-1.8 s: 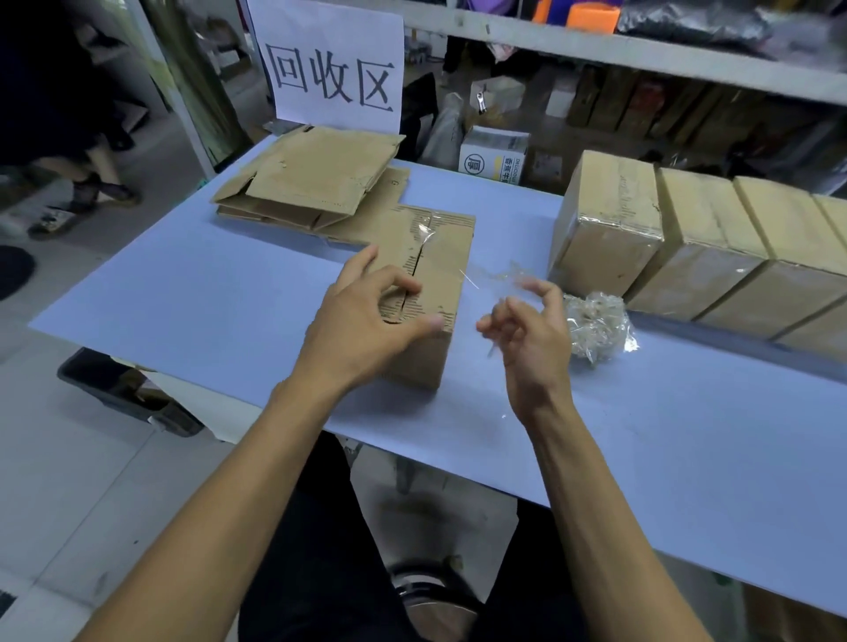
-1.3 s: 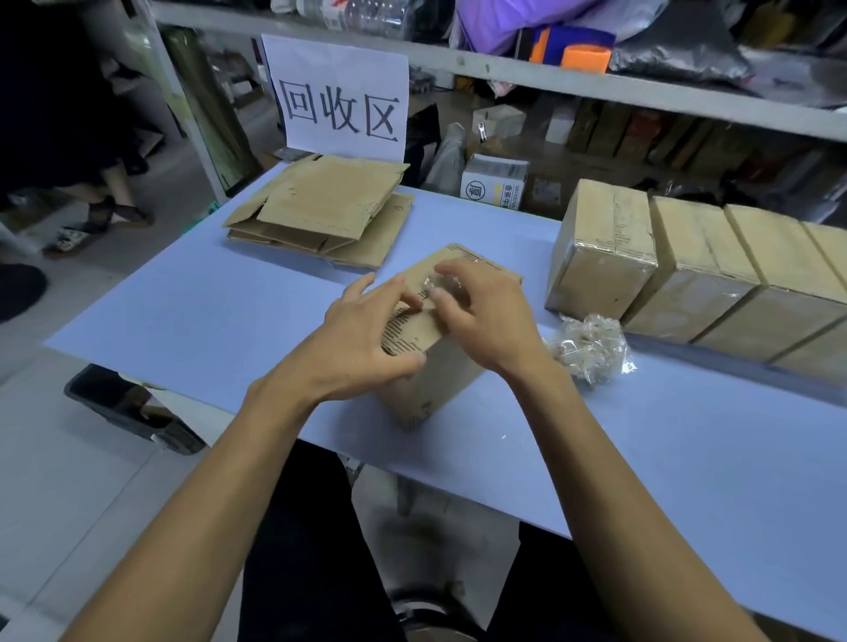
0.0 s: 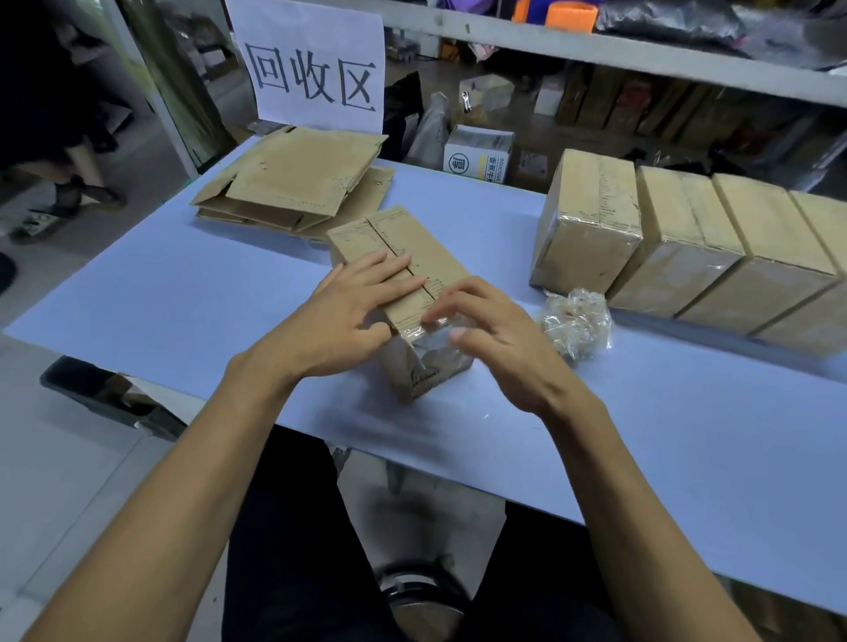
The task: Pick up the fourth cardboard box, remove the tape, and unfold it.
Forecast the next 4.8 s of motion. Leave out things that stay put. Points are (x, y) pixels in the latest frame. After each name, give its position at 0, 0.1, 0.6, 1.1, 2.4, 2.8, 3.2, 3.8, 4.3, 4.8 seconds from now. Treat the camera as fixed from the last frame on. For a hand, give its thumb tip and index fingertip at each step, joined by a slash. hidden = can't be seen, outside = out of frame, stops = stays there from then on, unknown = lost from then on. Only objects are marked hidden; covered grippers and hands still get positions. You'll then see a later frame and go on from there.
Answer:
small brown cardboard box: (408, 294) (406, 294) (403, 298) (408, 296) (484, 309) (483, 311) (483, 312) (453, 306) (428, 284) (423, 275)
crumpled ball of clear tape: (574, 324) (574, 324) (574, 324) (574, 324) (566, 322) (557, 336) (549, 331) (580, 326) stops
strip of clear packing tape: (437, 340) (446, 339) (438, 348) (452, 354) (607, 296) hidden hidden hidden hidden hidden
left hand: (383, 325)/(424, 274) (384, 325)/(423, 273) (397, 322)/(425, 279) (430, 343)/(423, 278) (477, 347)/(507, 309) (480, 350)/(507, 309) (484, 350)/(505, 309) (422, 286)/(411, 267) (359, 233)/(333, 248) (403, 281)/(329, 229)
right hand: (444, 330)/(426, 324) (416, 347)/(428, 329) (416, 351)/(452, 353) (480, 353)/(499, 341) (626, 296)/(629, 271) (584, 325)/(586, 306) (583, 326)/(576, 319) (505, 294)/(518, 280) (490, 279)/(494, 256) (439, 271)/(462, 260)

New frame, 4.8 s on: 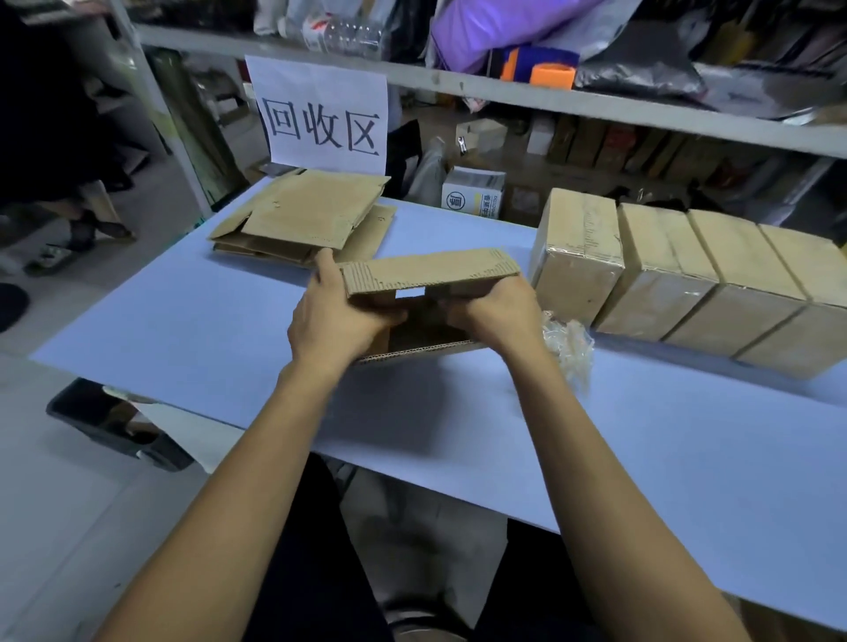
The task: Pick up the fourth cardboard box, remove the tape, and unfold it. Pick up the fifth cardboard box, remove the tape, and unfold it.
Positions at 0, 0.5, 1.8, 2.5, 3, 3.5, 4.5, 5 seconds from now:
small brown cardboard box: (423, 302) (412, 303) (385, 259) (381, 254) (308, 194) (319, 205) stops
small brown cardboard box: (577, 255) (577, 255) (577, 255) (577, 255) (577, 255) (577, 255) (549, 225) (464, 271)
strip of clear packing tape: hidden hidden hidden hidden hidden hidden (588, 188) (490, 244)
left hand: (405, 307)/(338, 261) (317, 281)/(337, 250) (361, 269)/(327, 259) (314, 279)/(303, 257) (245, 204)/(236, 186) (300, 206)/(304, 204) (517, 235)/(544, 198) (429, 308)/(441, 255)
right hand: (438, 298)/(459, 288) (504, 269)/(484, 281) (440, 315)/(459, 276) (474, 280)/(470, 272) (355, 219)/(374, 206) (395, 226)/(405, 216) (568, 257)/(568, 223) (492, 308)/(505, 269)

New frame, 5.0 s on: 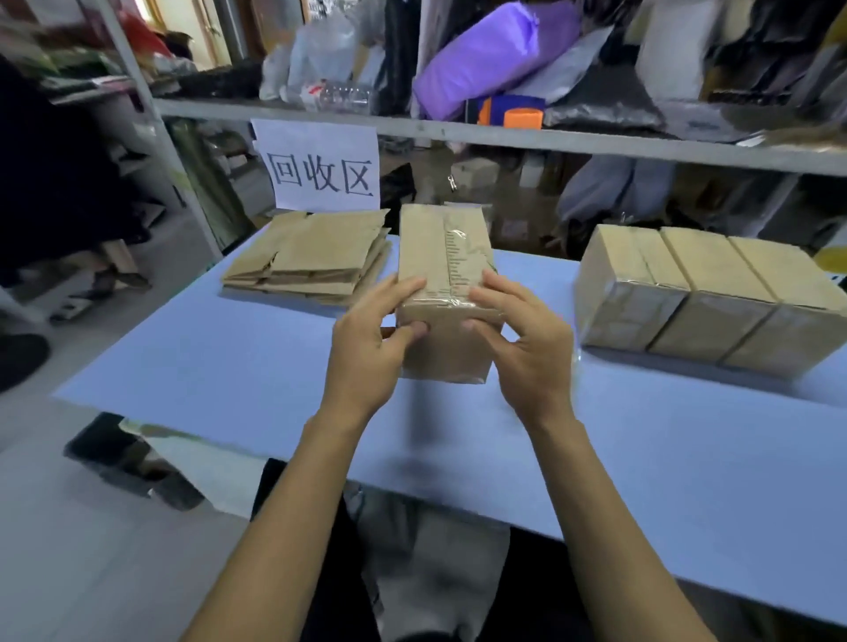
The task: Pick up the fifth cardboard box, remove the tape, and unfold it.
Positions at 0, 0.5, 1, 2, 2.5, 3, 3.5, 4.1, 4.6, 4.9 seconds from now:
small brown cardboard box: (446, 291) (428, 363) (435, 357) (437, 360) (435, 358) stops
strip of clear packing tape: (462, 265) (439, 349) (456, 346) (456, 350) (455, 348) (450, 349) (450, 355) (442, 350) (442, 355) (439, 359)
left hand: (412, 325)/(420, 276) (422, 411)/(407, 362) (442, 407)/(450, 368) (442, 402)/(448, 361) (438, 397)/(437, 357) (436, 399)/(434, 359) (440, 401)/(426, 351) (434, 410)/(411, 352) (420, 376)/(412, 346) (409, 382)/(407, 360)
right hand: (469, 321)/(478, 285) (468, 403)/(475, 382) (488, 399)/(492, 402) (490, 383)/(491, 387) (471, 395)/(477, 390) (465, 393)/(478, 379) (481, 372)/(483, 384) (447, 371)/(444, 376) (450, 369)/(446, 368) (445, 363)/(449, 370)

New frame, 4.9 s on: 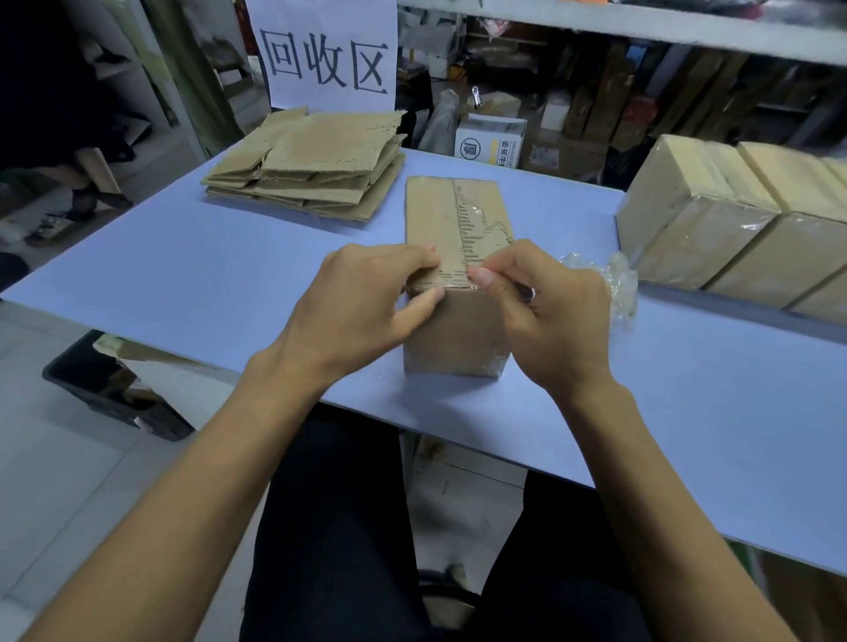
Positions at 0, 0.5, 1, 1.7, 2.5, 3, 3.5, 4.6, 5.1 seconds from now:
small brown cardboard box: (458, 274) (457, 274) (463, 280) (474, 285) (475, 282) (481, 277) (485, 278) (495, 273) (496, 272)
strip of clear packing tape: (476, 262) (474, 261) (441, 271) (503, 265) (499, 274) (514, 273) (516, 274) (515, 253) (499, 280)
left hand: (437, 288)/(434, 264) (426, 308)/(418, 277) (416, 259)/(400, 261) (473, 280)/(464, 236) (468, 292)/(462, 267) (472, 288)/(462, 263) (472, 288)/(463, 261) (532, 279)/(523, 215) (502, 265)/(511, 277)
right hand: (484, 267)/(488, 277) (502, 257)/(490, 270) (438, 273)/(449, 283) (525, 251)/(533, 235) (531, 296)/(525, 278) (547, 305)/(548, 313) (532, 324)/(538, 315) (529, 270)/(491, 252) (538, 308)/(542, 276)

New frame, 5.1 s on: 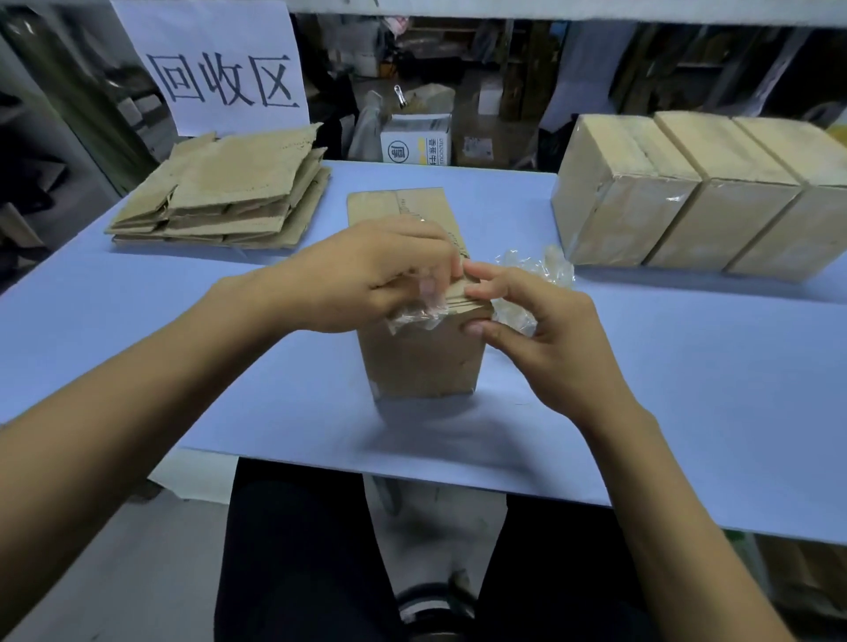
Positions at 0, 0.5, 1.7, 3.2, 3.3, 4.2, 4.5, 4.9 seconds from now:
small brown cardboard box: (418, 294) (414, 291) (411, 295) (375, 311) (376, 316) (367, 302) stops
strip of clear packing tape: (423, 302) (442, 285) (404, 252) (479, 234) (461, 232) (473, 276) (460, 289) (476, 282)
left hand: (424, 286)/(434, 298) (454, 297)/(441, 297) (402, 250)/(397, 243) (321, 366)/(342, 259) (358, 351)/(358, 262) (411, 309)/(401, 233) (401, 317)/(401, 233) (403, 322)/(397, 248)
right hand: (469, 325)/(468, 290) (459, 317)/(464, 297) (393, 283)/(421, 250) (497, 220)/(493, 191) (444, 245)/(439, 224) (466, 288)/(446, 288) (433, 331)/(450, 301) (458, 305)/(504, 296)

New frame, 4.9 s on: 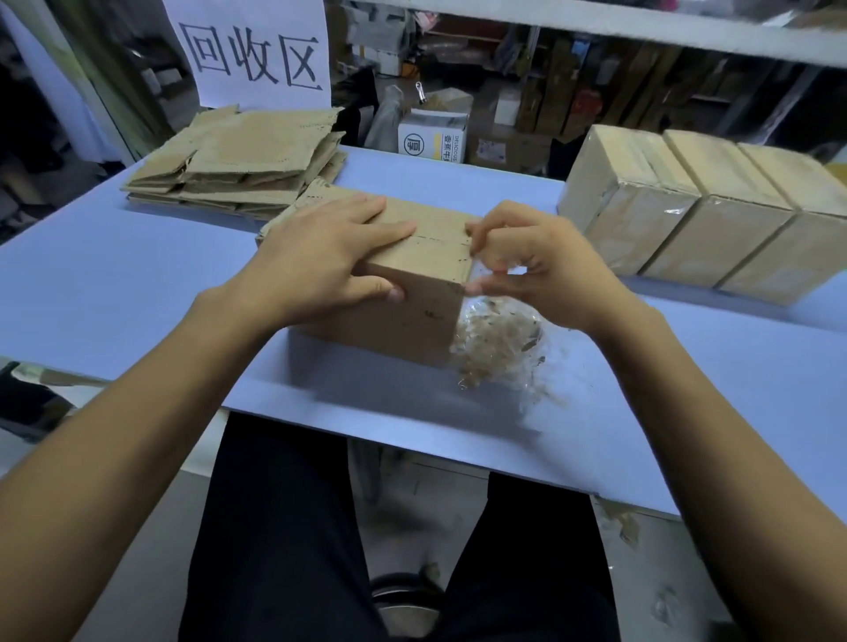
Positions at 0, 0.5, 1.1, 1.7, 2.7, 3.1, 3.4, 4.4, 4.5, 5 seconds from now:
small brown cardboard box: (375, 275) (381, 270) (385, 272) (381, 272) (375, 272) (380, 235) (374, 275) (352, 275) (358, 275) (374, 271)
crumpled ball of clear tape: (500, 344) (500, 344) (485, 337) (525, 287) (551, 291) stops
strip of clear packing tape: (479, 262) (471, 207) (479, 333) hidden hidden hidden hidden hidden hidden hidden
left hand: (407, 292)/(407, 225) (407, 287)/(411, 224) (405, 286)/(408, 220) (406, 287)/(404, 219) (359, 201)/(336, 157) (310, 212)/(277, 180) (342, 273)/(266, 222) (399, 272)/(399, 258) (431, 288)/(408, 262) (423, 295)/(413, 252)
right hand: (460, 283)/(504, 278) (462, 218)/(473, 202) (479, 339)/(487, 319) (512, 284)/(542, 236) (449, 245)/(472, 229) (474, 242)/(480, 214) (428, 312)/(470, 256) (448, 265)/(438, 260) (458, 261)/(443, 263) (458, 265)/(448, 265)

